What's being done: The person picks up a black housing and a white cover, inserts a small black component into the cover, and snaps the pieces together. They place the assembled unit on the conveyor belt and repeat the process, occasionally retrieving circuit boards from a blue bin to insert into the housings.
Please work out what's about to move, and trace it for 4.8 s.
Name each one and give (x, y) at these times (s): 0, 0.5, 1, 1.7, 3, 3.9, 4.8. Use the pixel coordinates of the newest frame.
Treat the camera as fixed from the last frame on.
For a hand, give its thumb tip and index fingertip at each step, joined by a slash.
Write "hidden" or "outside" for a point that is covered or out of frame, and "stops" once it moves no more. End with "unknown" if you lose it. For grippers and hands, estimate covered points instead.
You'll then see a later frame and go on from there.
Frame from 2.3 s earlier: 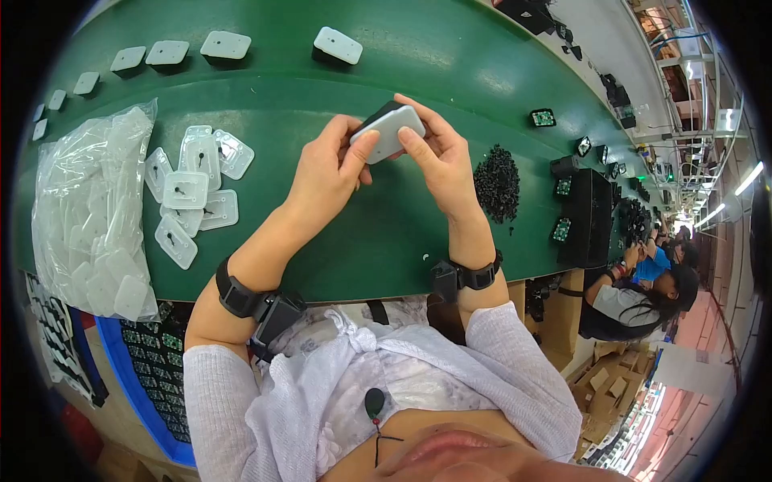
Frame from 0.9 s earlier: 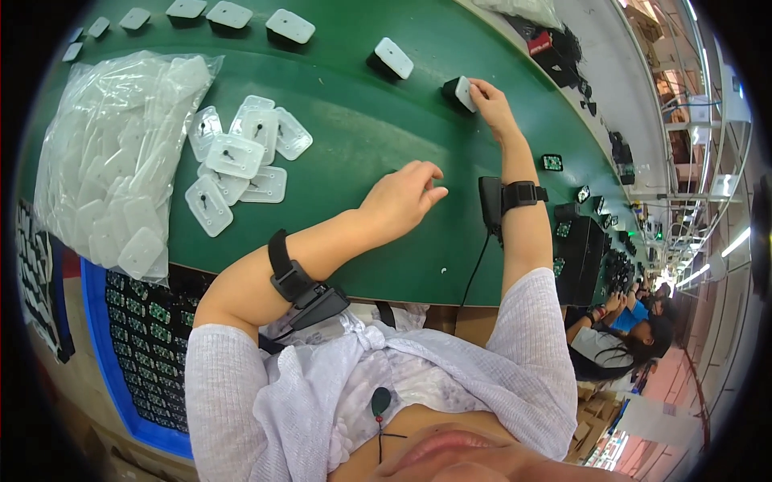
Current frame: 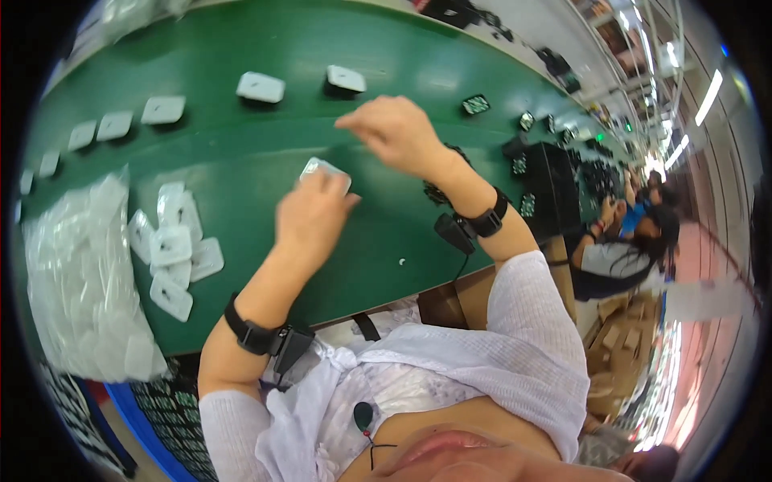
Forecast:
black housing: (475, 105) (468, 107) (398, 132) (366, 167) hidden (371, 150) (371, 150)
white plastic cover: (324, 176) (342, 183) (332, 176) (344, 181) (348, 183) stops
left hand: (351, 199)/(343, 178) (354, 215)/(373, 184) (350, 195)/(327, 156) (324, 177)/(329, 144) (333, 191)/(344, 153) stops
right hand: (360, 131)/(346, 127) (473, 113)/(461, 92) (415, 115)/(404, 124) (386, 178)/(375, 151) (363, 173)/(355, 171) (362, 177)/(359, 172) (367, 178)/(361, 174)

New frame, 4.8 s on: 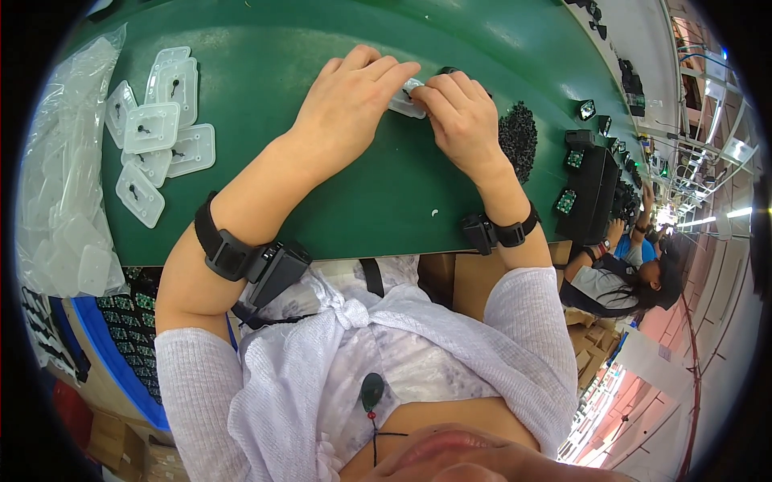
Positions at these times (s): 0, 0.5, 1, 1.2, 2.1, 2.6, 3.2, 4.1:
black housing: (449, 72) (460, 89) (410, 91) (400, 95) (420, 48) outside outside outside
white plastic cover: (408, 99) (408, 98) (382, 94) (388, 89) (419, 66) (438, 13) outside outside
black housing: (579, 139) (579, 139) (579, 139) (579, 139) (579, 139) (579, 139) (579, 139) (573, 111)
left hand: (371, 102)/(412, 64) (377, 95)/(410, 67) (358, 82)/(394, 53) (359, 84)/(391, 67) (398, 59)/(392, 63) (396, 68)/(384, 53) (322, 33)/(306, 11) (282, 60)/(303, 36)
right hand: (422, 99)/(418, 92) (460, 101)/(470, 68) (413, 108)/(420, 72) (404, 109)/(410, 73) (438, 65)/(439, 33) (446, 4)/outside outside (552, 101)/(573, 95)

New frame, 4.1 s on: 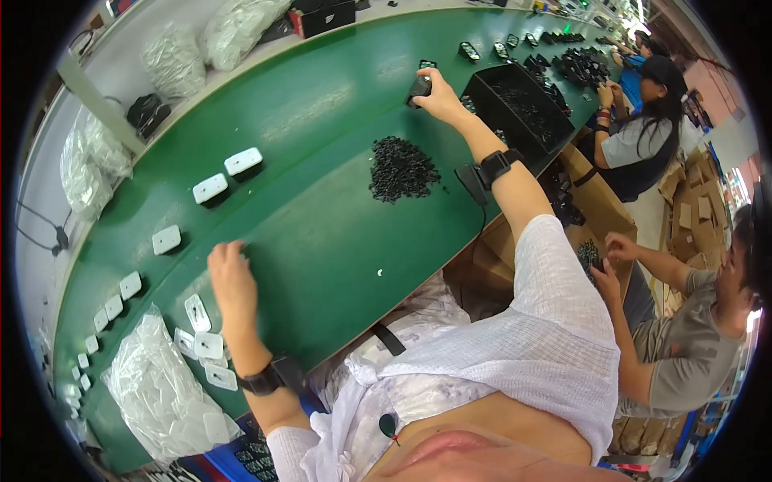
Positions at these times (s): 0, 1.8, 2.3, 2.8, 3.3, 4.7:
black housing: (419, 90) (273, 225) (246, 251) (268, 246) (276, 250) (280, 243)
white plastic cover: (203, 314) (203, 314) (230, 293) (260, 271) (293, 248) hidden
left hand: (244, 263)/(239, 245) (282, 233)/(269, 209) (268, 231)/(270, 220) (290, 229)/(287, 219) (274, 247)/(276, 221) (292, 254)/(286, 228)
right hand: (414, 98)/(420, 73) (313, 213)/(301, 192) (300, 215)/(280, 211) (317, 210)/(300, 210) (316, 233)/(300, 223) (322, 224)/(298, 224)

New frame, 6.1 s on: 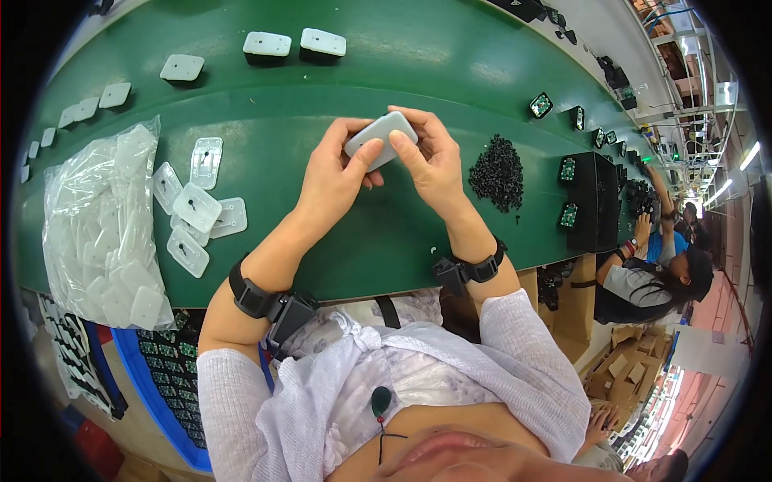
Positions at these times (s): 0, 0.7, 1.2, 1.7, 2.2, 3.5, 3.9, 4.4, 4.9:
black housing: (376, 128) (377, 134) (392, 149) (379, 130) (379, 134) (405, 129) (416, 126) (401, 162) (407, 190)
white plastic cover: (381, 141) (376, 149) (402, 163) (388, 145) (388, 149) (393, 131) (407, 128) (401, 179) (408, 210)
white plastic cover: (206, 161) (206, 161) (206, 161) (206, 161) (206, 161) (199, 150) (296, 141) (317, 155) (317, 155)
left hand: (380, 139)/(376, 127) (379, 148)/(372, 132) (380, 165)/(376, 131) (371, 146)/(366, 137) (371, 146)/(365, 136) (212, 152)/(188, 136) (288, 157)/(291, 126) (393, 173)/(383, 143) (401, 206)/(392, 167)
right hand: (394, 135)/(394, 108) (395, 140)/(382, 118) (408, 162)/(403, 125) (404, 137)/(389, 118) (393, 150)/(389, 121) (408, 139)/(403, 113) (434, 126)/(406, 114) (414, 169)/(404, 144) (419, 198)/(414, 170)

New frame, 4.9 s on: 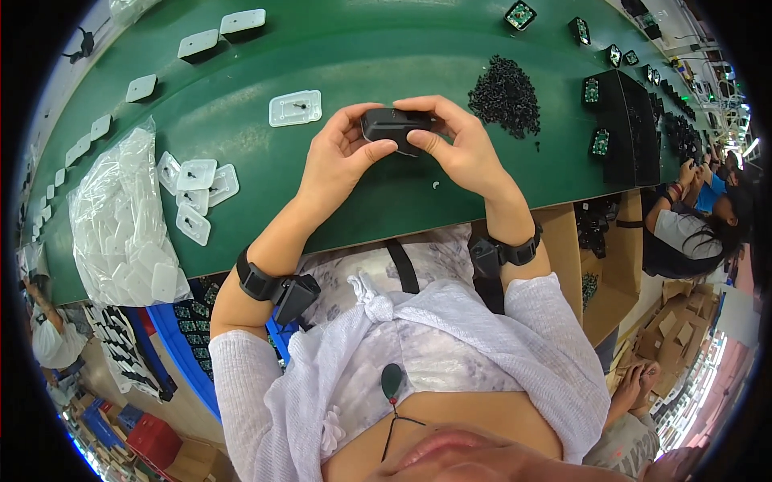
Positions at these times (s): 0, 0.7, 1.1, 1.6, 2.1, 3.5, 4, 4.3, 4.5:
black housing: (396, 127) (413, 98) (288, 89) (234, 123) (243, 118) (279, 17) stops
white plastic cover: (396, 146) (381, 149) (381, 153) (381, 153) (381, 153) (393, 149) (390, 149) (394, 136) (392, 133)
white plastic cover: (296, 108) (296, 108) (311, 108) hidden hidden (294, 9) (281, 5) stops
black housing: (520, 16) (520, 16) (520, 16) (520, 16) (520, 16) (520, 16) (520, 16) (496, 16) (454, 14)
small black component: hidden (388, 149) (386, 150) (386, 150) hidden hidden (386, 148) (393, 133) (392, 131)
left hand: (391, 144)/(379, 106) (368, 165)/(367, 121) (307, 123)/(303, 82) (282, 114)/(297, 83) (282, 128)/(303, 91) (409, 147)/(392, 92) (383, 171)/(396, 115) (383, 155)/(393, 104) (381, 151)/(386, 106)
right hand: (409, 132)/(399, 104) (434, 99)/(432, 74) (373, 86)/(370, 53) (331, 109)/(320, 81) (336, 111)/(319, 86) (338, 6)/outside outside outside (456, 6)/outside

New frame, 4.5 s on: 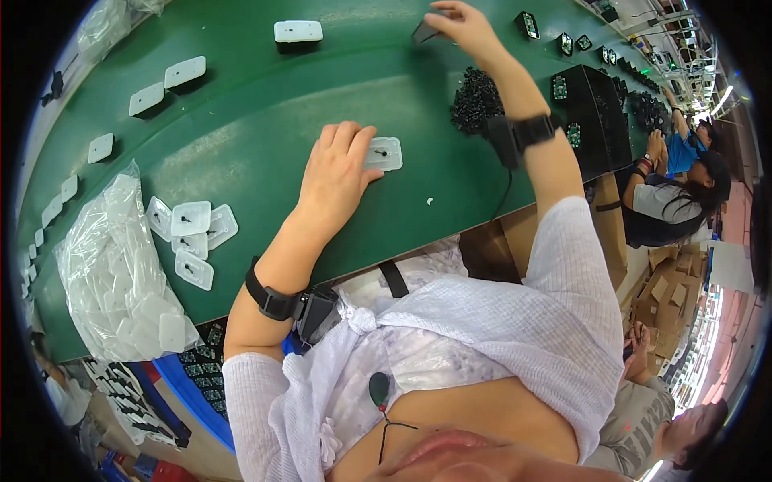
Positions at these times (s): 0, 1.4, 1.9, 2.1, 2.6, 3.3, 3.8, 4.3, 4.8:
white plastic cover: (380, 154) hidden (386, 144) (362, 116) (336, 102) (338, 118) (365, 164) (366, 159) (371, 164)
black housing: (427, 30) (373, 154) (383, 131) (352, 101) (321, 90) (329, 101) (370, 145) (409, 125) (411, 124)
left hand: (369, 173)/(372, 128) (335, 177)/(360, 140) (354, 148)/(351, 124) (353, 115)/(343, 107) (321, 103)/(323, 109) (334, 113)/(328, 105) (358, 165)/(355, 107) (356, 179)/(349, 133) (368, 180)/(353, 144)
right hand: (426, 21)/(429, 12) (397, 163)/(379, 141) (388, 120)/(370, 106) (378, 92)/(358, 80) (347, 95)/(336, 66) (350, 105)/(341, 81) (379, 146)/(372, 110) (409, 136)/(405, 120) (387, 161)/(380, 152)

